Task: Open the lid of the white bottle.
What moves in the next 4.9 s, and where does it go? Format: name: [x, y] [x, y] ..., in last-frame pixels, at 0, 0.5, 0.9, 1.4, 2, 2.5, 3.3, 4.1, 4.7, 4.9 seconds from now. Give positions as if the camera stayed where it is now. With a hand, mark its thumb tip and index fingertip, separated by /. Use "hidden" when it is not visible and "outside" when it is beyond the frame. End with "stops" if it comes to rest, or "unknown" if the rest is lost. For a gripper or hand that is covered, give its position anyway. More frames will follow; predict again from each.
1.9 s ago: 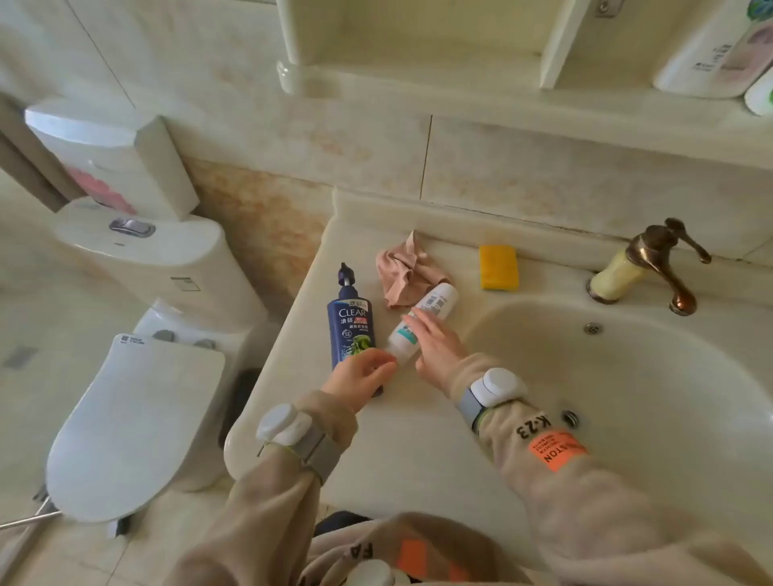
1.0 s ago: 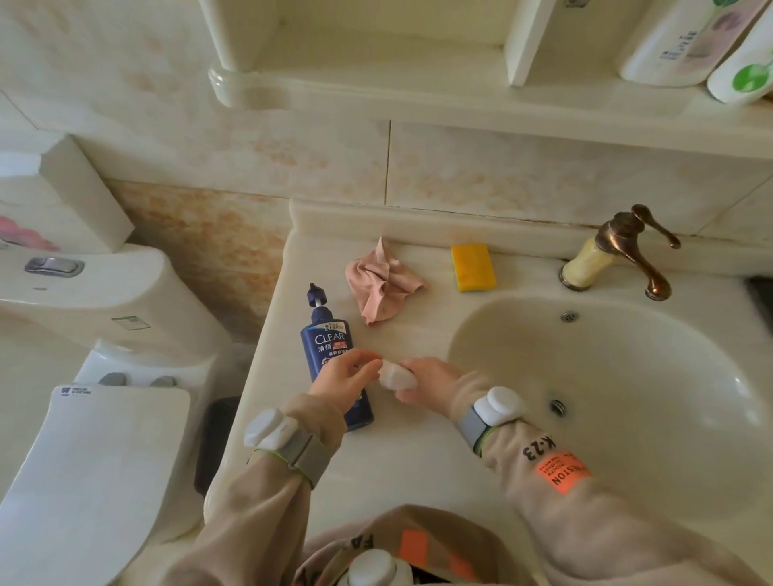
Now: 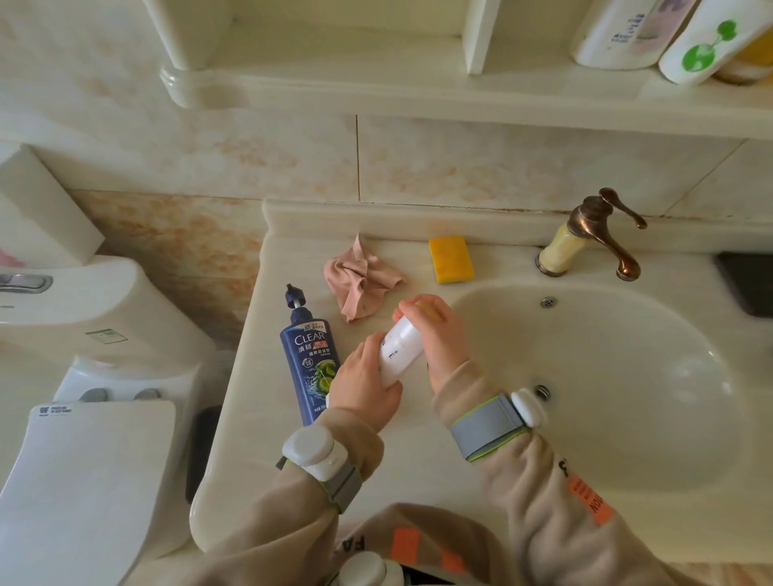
small white bottle: [389, 359] [405, 361] [401, 364] [375, 365] [387, 370] [391, 361] [394, 366] [387, 357] [385, 361] [391, 367]
gold-topped bottle cap: [418, 313] [427, 320] [426, 321] hidden hidden [427, 324] hidden [415, 326] [409, 331] [415, 341]
left hand: [393, 377]/[387, 339] [410, 396]/[403, 358] [410, 404]/[408, 366] [376, 371]/[379, 341] [384, 391]/[385, 358] [385, 388]/[388, 355] [386, 398]/[392, 372] [381, 394]/[384, 370] [383, 401]/[381, 375] [386, 404]/[390, 376]
right hand: [397, 306]/[406, 309] [398, 322]/[409, 318] [396, 320]/[403, 321] [396, 307]/[420, 343] [410, 321]/[433, 345] [411, 312]/[430, 334] [421, 313]/[428, 334] [405, 328]/[396, 316] [410, 327]/[390, 296] [399, 309]/[390, 300]

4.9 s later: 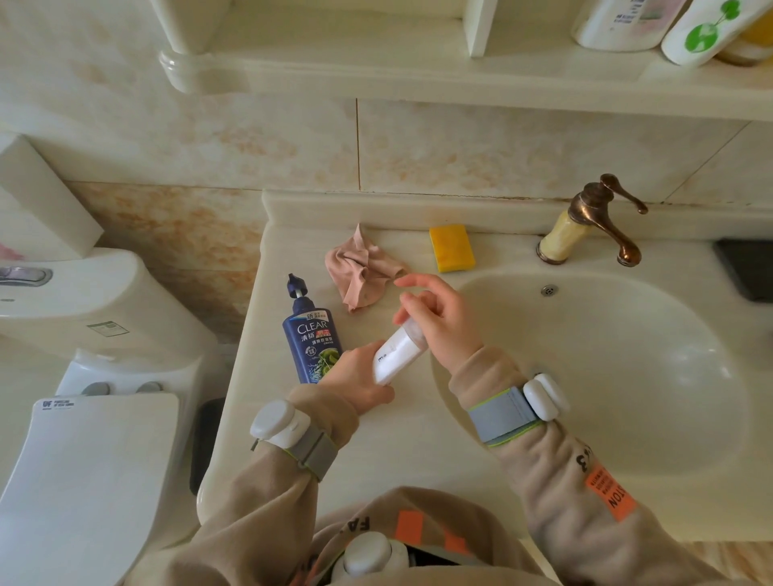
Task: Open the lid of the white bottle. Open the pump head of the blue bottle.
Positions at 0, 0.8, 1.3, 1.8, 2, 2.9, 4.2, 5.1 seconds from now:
small white bottle: [395, 353] [386, 333] [376, 288] [380, 265] [383, 256] [382, 271] stops
gold-topped bottle cap: [419, 326] [411, 305] [439, 279] [432, 275] [423, 285] [414, 294] [414, 294] hidden
blue CLEAR shampoo bottle: [316, 354] [316, 354] [316, 354] [316, 354] [316, 354] [316, 354] [328, 367] [374, 390]
blue pump head with white tube: [298, 292] [298, 292] [298, 292] [298, 292] [298, 292] [298, 292] [342, 292] [398, 295]
left hand: [390, 390]/[393, 362] [393, 364]/[383, 338] [397, 328]/[378, 307] [401, 308]/[380, 275] [403, 303]/[381, 264] [377, 302]/[360, 287] [351, 363]/[324, 326] [404, 383]/[406, 326]
right hand: [403, 294]/[393, 285] [396, 313]/[394, 293] [428, 276]/[432, 266] [410, 279]/[421, 271] [401, 289]/[422, 281] [422, 316]/[431, 297] [319, 316]/[326, 305] [354, 337]/[338, 327]

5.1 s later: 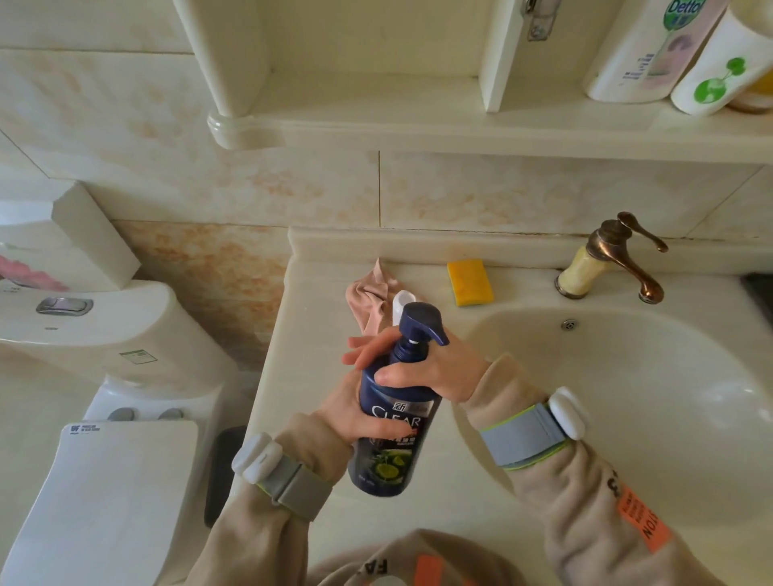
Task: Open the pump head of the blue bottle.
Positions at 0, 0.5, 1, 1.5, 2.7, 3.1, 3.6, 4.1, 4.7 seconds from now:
blue CLEAR shampoo bottle: [394, 428] [400, 373] [419, 417] [398, 395] stops
blue pump head with white tube: [418, 332] [441, 307] [446, 324] [420, 299] [426, 304] [428, 307] [425, 305] [427, 308] [429, 301]
left hand: [426, 423]/[427, 365] [435, 381]/[411, 327] [451, 419]/[442, 358] [429, 386]/[412, 349] [430, 387]/[417, 346] stops
right hand: [376, 375]/[361, 365] [386, 323]/[402, 326] [400, 375]/[376, 355] [394, 333]/[402, 305] [400, 342]/[411, 300] [396, 345]/[407, 298] [403, 340]/[408, 298] [404, 338]/[408, 297] [407, 337]/[415, 297]

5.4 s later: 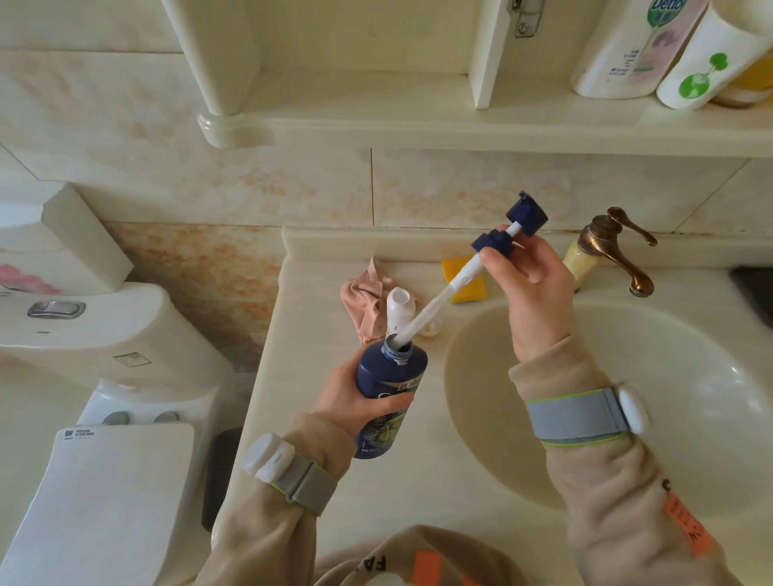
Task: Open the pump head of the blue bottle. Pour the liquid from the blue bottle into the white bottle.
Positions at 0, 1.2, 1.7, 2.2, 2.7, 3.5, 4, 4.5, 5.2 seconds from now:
small white bottle: [400, 313] [400, 313] [400, 313] [400, 313] [400, 313] [400, 313] [409, 309] [411, 322] [414, 363]
blue CLEAR shampoo bottle: [384, 396] [352, 396] [362, 398] [388, 399] [434, 361] [469, 350] [470, 350] [477, 334] [496, 339]
blue pump head with white tube: [510, 230] [461, 348] [435, 360] [432, 347] [432, 347] [432, 347] [432, 347] [432, 347] hidden
left hand: [413, 399]/[395, 352] [380, 397]/[358, 360] [386, 399]/[370, 359] [415, 406]/[398, 358] [460, 357]/[437, 319] [488, 353]/[462, 313] [420, 328]/[385, 292] [426, 347]/[406, 313] [428, 387]/[410, 340]
right hand: [483, 254]/[498, 230] [445, 349]/[451, 353] [412, 361]/[435, 371] [437, 361]/[451, 367] [433, 391]/[445, 344] [438, 367]/[460, 328] [447, 373]/[472, 333] [466, 359]/[466, 320] [486, 376]/[460, 303]

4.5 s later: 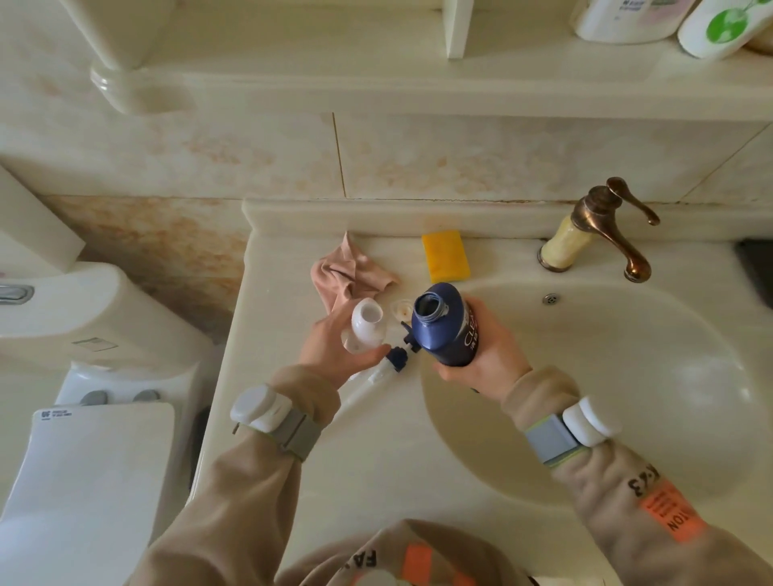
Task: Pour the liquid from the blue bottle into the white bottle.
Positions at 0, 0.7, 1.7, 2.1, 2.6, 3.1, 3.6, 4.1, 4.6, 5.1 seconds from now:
small white bottle: [366, 330] [368, 366] [372, 371] [373, 372] [367, 375] stops
blue CLEAR shampoo bottle: [449, 331] [470, 339] [485, 329] [486, 327] [478, 326] [474, 326] [473, 324] [475, 322] stops
left hand: [394, 345]/[374, 304] [393, 390]/[376, 337] [397, 397]/[381, 342] [395, 396]/[380, 343] [394, 402]/[375, 346] [386, 398]/[372, 345] stops
right hand: [438, 358]/[438, 315] [458, 378]/[430, 297] [477, 368]/[430, 294] [479, 368]/[433, 293] [472, 369]/[422, 294] [466, 371]/[416, 294] [468, 368]/[416, 292] [467, 366]/[415, 291] stops

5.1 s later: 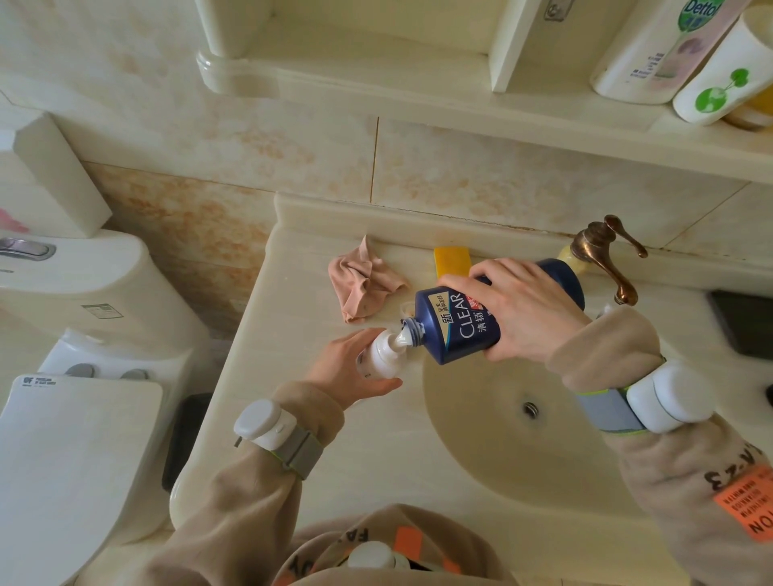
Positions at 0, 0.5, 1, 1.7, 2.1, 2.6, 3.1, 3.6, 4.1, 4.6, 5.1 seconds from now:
blue CLEAR shampoo bottle: [494, 309] [495, 305] [498, 305] [501, 302] [505, 299] [509, 297] [510, 295] [512, 288] [512, 286] [501, 285] [497, 279]
right hand: [481, 346]/[439, 276] [480, 343]/[440, 271] [483, 342]/[442, 270] [484, 341]/[443, 268] [492, 339]/[445, 268] [496, 337]/[451, 265] [498, 338]/[450, 267] [508, 334]/[456, 262] [509, 332]/[455, 262] [498, 326]/[440, 269] [495, 319]/[432, 267]

